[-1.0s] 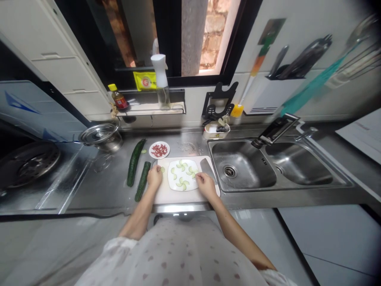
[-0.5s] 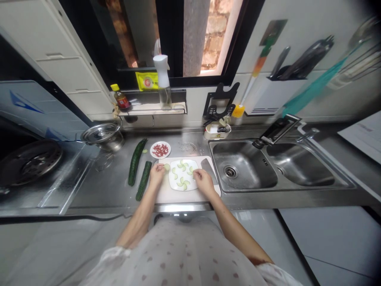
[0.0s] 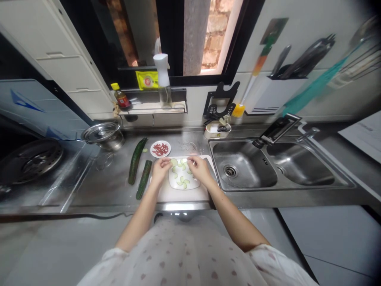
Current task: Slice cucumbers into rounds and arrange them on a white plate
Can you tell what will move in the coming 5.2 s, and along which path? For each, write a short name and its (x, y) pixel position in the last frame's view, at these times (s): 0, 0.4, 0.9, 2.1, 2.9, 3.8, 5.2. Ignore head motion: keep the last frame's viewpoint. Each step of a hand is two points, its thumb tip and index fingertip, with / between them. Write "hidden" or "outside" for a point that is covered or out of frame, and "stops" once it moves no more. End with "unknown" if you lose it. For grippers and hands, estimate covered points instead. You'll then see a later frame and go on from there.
thin pale green cucumber slice: (173, 162) (177, 161) (177, 162) (178, 163) (175, 165) (175, 169) (174, 170)
left hand: (172, 164)/(170, 160) (177, 163)/(174, 159) (173, 159)/(174, 160) (177, 165)/(175, 159) (177, 166)/(171, 162) (170, 171)/(170, 169) (171, 172)/(171, 173)
right hand: (189, 161)/(187, 160) (180, 157)/(178, 155) (179, 159)/(178, 161) (180, 163)/(180, 165) (180, 163)/(181, 165) (178, 168)/(180, 169) (178, 170)/(179, 169)

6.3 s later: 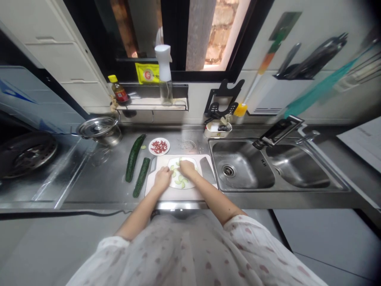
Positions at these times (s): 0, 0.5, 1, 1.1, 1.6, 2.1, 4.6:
left hand: (171, 175)/(173, 174) (171, 175)/(172, 175) (171, 175)/(172, 175) (171, 175)/(172, 175) (171, 175)/(172, 176) (169, 172)/(172, 171) (162, 142)/(162, 143)
right hand: (178, 168)/(181, 166) (178, 169)/(181, 167) (178, 169)/(181, 166) (178, 169)/(181, 167) (178, 170)/(181, 167) (180, 167)/(180, 167) (194, 168)/(194, 171)

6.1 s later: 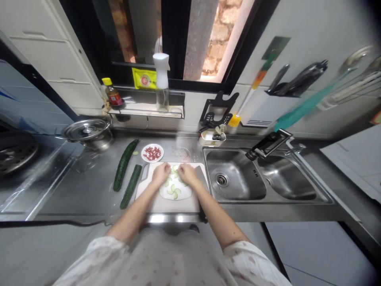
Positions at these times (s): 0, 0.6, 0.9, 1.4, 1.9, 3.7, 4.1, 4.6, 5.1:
small red chili piece: hidden hidden hidden hidden hidden hidden (153, 154) (153, 155) (170, 161)
right hand: (180, 169)/(179, 171) (178, 170)/(178, 171) (178, 170)/(178, 171) (177, 170)/(178, 171) (178, 170)/(178, 170) (190, 177)/(188, 178) (190, 177)/(188, 179) (188, 176)/(186, 177) (179, 167)/(178, 167)

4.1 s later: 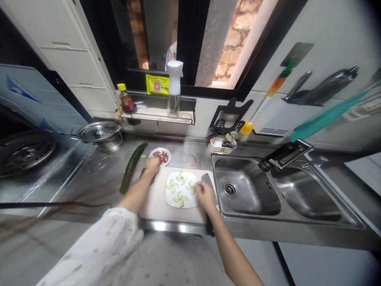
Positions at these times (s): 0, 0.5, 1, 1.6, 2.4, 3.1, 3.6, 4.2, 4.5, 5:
small red chili piece: (160, 159) (160, 159) (178, 168) (186, 171) (187, 182) (191, 186) (191, 186) (191, 185) hidden hidden
left hand: (160, 163)/(159, 163) (164, 157)/(163, 158) (179, 165)/(179, 167) (186, 171)/(187, 173) (186, 184)/(187, 183) (189, 183)/(189, 185) (190, 184)/(190, 186) (192, 183)/(190, 186) (184, 174)/(184, 174) (150, 159)/(150, 156)
right hand: (197, 186)/(195, 187) (195, 185)/(193, 186) (187, 175)/(186, 174) (188, 172)/(187, 173) (195, 185)/(194, 187) (194, 186)/(193, 187) (194, 185)/(193, 187) (193, 185)/(193, 186) (195, 183)/(195, 184) (195, 181)/(194, 182)

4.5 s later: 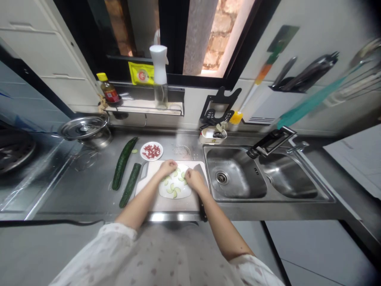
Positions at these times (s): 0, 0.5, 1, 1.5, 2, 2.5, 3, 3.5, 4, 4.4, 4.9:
small red chili piece: hidden hidden hidden hidden hidden (146, 152) (154, 156) (169, 163) (172, 166) (174, 169) (173, 174)
left hand: (177, 166)/(177, 166) (142, 154)/(141, 151) (149, 153)/(147, 152) (149, 153)/(148, 152) (149, 151)/(148, 151) (149, 152)/(148, 153) (157, 153)/(156, 153) (169, 162)/(168, 163) (173, 167)/(173, 167) (174, 170)/(174, 169) (172, 175)/(172, 174)
right hand: (187, 174)/(187, 175) (187, 172)/(187, 173) (188, 173)/(187, 174) (188, 173)/(187, 174) (186, 172)/(185, 173) (184, 172)/(183, 173) (182, 171)/(180, 173) (172, 164)/(171, 165) (174, 166)/(173, 167) (175, 169)/(175, 170) (176, 175)/(175, 177)

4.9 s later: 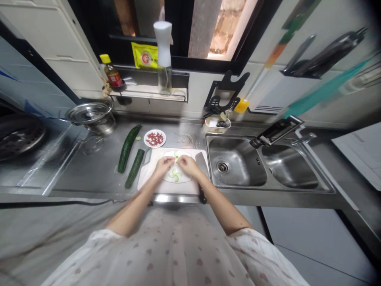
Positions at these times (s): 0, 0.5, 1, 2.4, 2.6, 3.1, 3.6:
small red chili piece: (176, 160) (175, 172) stops
left hand: (175, 160)/(175, 159) (171, 172)/(173, 171) (175, 173)/(174, 173) (171, 172)/(172, 172) (171, 173)/(172, 172) (171, 172)/(172, 171) (174, 173)/(173, 172)
right hand: (179, 161)/(178, 163) (178, 172)/(178, 175) (177, 173)/(178, 176) (175, 171)/(176, 173) (174, 170)/(176, 173) (178, 173)/(177, 175) (177, 172)/(178, 174)

